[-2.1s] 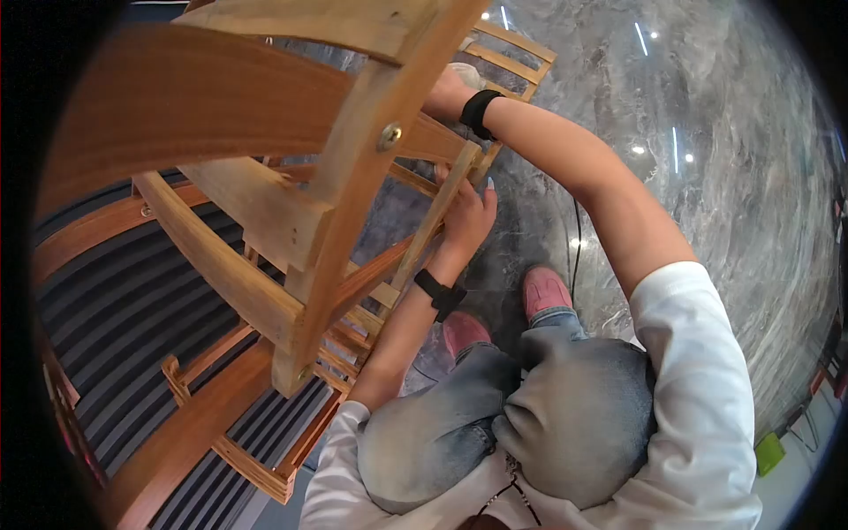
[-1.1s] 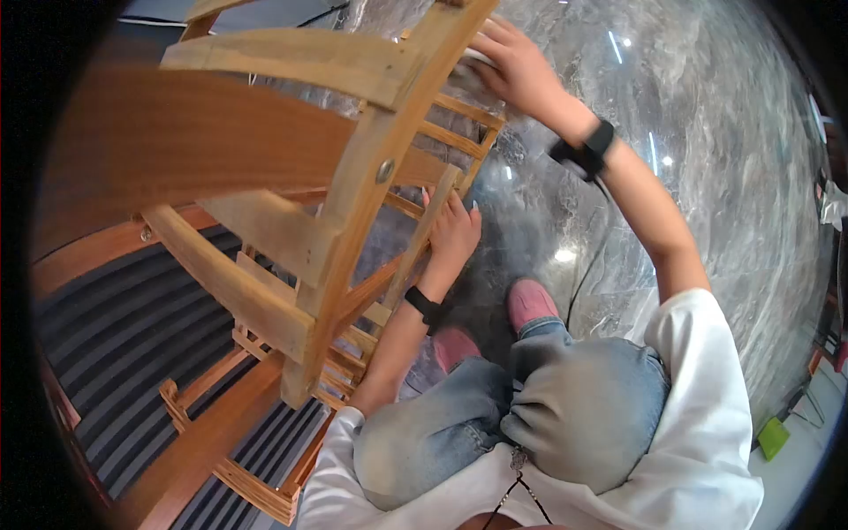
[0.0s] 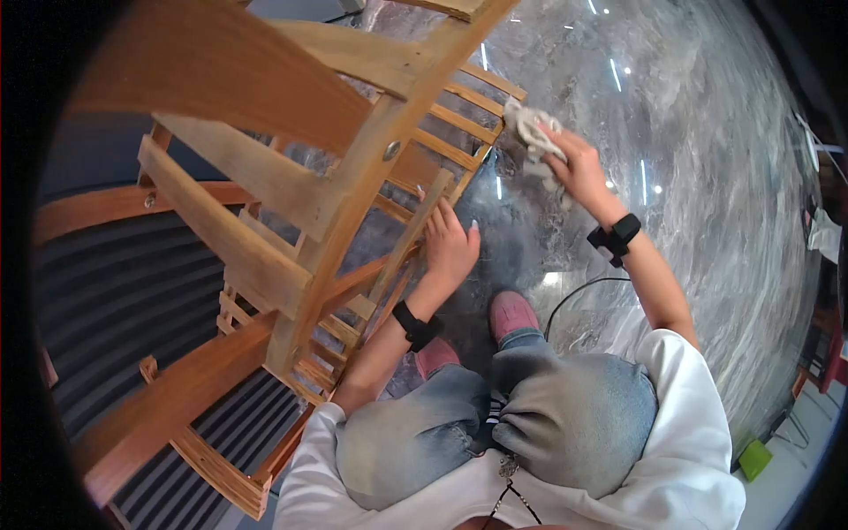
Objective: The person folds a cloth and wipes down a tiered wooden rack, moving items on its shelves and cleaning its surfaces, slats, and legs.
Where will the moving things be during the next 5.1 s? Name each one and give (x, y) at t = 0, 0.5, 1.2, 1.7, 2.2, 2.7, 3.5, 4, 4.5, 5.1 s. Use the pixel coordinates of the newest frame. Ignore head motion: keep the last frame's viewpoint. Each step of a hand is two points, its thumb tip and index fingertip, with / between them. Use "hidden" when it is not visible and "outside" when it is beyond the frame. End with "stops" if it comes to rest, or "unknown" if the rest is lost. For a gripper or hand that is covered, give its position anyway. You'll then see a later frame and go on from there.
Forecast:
beige cleaning cloth: (533, 135) (514, 84) (314, 235) (234, 180) (202, 225) (366, 248) (234, 295) (251, 304) (210, 288) (227, 321)
left hand: (472, 221)/(435, 192) (422, 335)/(412, 347) (161, 384)/(149, 334) (179, 244)/(169, 198) (236, 354)/(140, 294) (208, 331)/(128, 275) (269, 335)/(225, 340) (291, 323)/(244, 315) (238, 314)/(206, 316) (294, 344)/(244, 314)
right hand: (546, 153)/(539, 121) (455, 80)/(445, 59) (340, 329)/(332, 94) (184, 141)/(173, 110) (202, 218)/(176, 201) (444, 296)/(377, 245) (246, 293)/(213, 282) (295, 321)/(272, 313) (236, 290)/(211, 288) (281, 325)/(270, 318)

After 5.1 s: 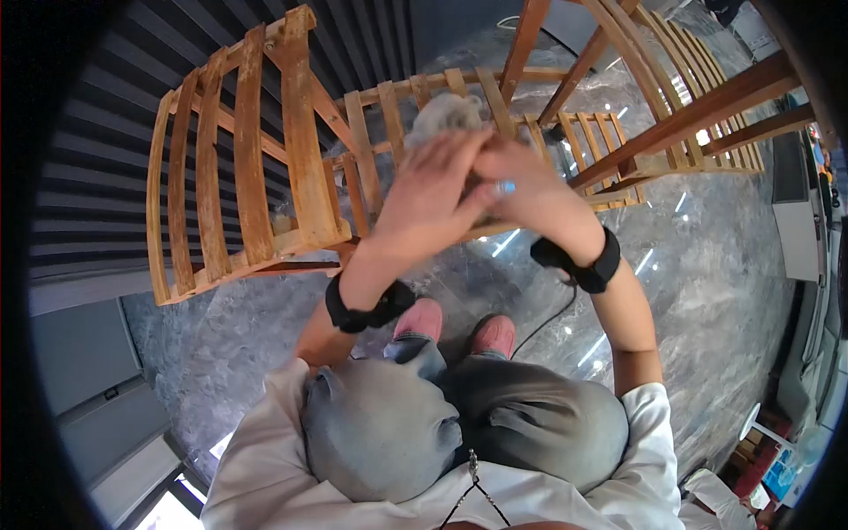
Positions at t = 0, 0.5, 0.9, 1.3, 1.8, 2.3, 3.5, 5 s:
beige cleaning cloth: (447, 119) (445, 107) (479, 256) (395, 89) (470, 228) (362, 84) (357, 99) (504, 116)
left hand: (497, 198)/(483, 137) (472, 158)/(455, 114) (498, 217)/(475, 157) (406, 135)/(354, 109) (459, 175)/(459, 144) (415, 134)/(375, 101) (430, 153)/(406, 107) (494, 145)/(478, 115)
right hand: (479, 176)/(467, 162) (462, 160)/(451, 146) (503, 243)/(475, 217) (388, 113)/(373, 97) (478, 204)/(458, 197) (369, 108)/(364, 92) (373, 118)/(372, 104) (488, 166)/(494, 160)

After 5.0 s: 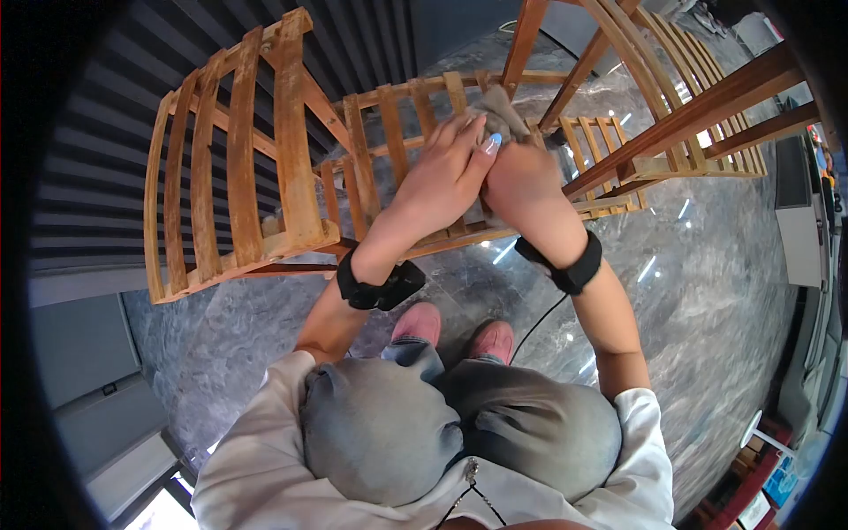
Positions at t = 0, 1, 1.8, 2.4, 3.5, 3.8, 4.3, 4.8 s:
beige cleaning cloth: (501, 117) (484, 81) (471, 57) (487, 288) (447, 175) (447, 175) (447, 175) (435, 159)
left hand: (491, 146)/(476, 116) (467, 87)/(424, 62) (465, 88)/(445, 60) (526, 186)/(529, 172) (228, 401)/(366, 20) outside (191, 457)/(81, 377) outside
right hand: (486, 168)/(492, 162) (464, 128)/(466, 121) (478, 85)/(474, 71) (507, 252)/(498, 245) (804, 388)/(827, 334) (799, 357)/(830, 306) (587, 256)/(624, 221) (457, 144)/(456, 113)

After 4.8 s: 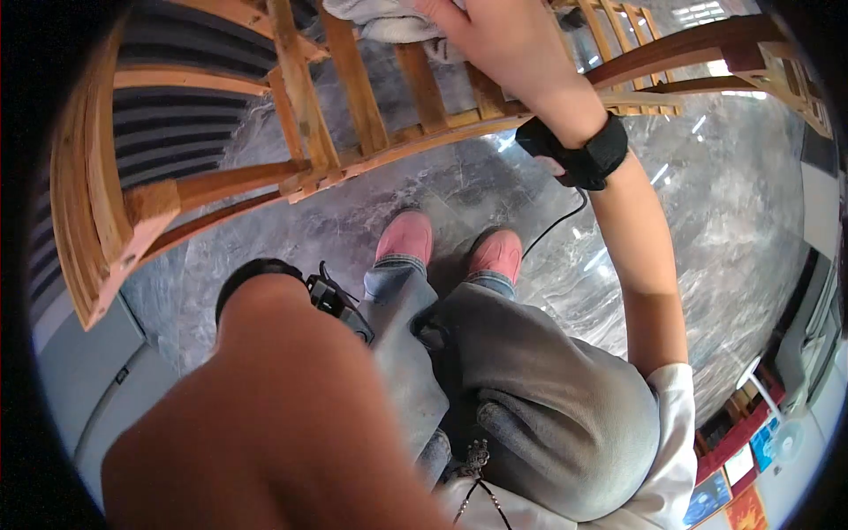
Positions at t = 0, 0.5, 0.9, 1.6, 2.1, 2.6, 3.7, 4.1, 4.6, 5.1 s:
beige cleaning cloth: (395, 21) (506, 108) (585, 123) (659, 136) (686, 155) (659, 166) (681, 230) (699, 148) (703, 178) (690, 175)
right hand: outside (528, 170)/(533, 133) (616, 153)/(636, 137) (699, 147)/(702, 140) (727, 172)/(719, 169) (721, 193)/(713, 180) (753, 304)/(752, 264) (733, 150)/(726, 142) (736, 193)/(725, 182) (751, 197)/(735, 182)

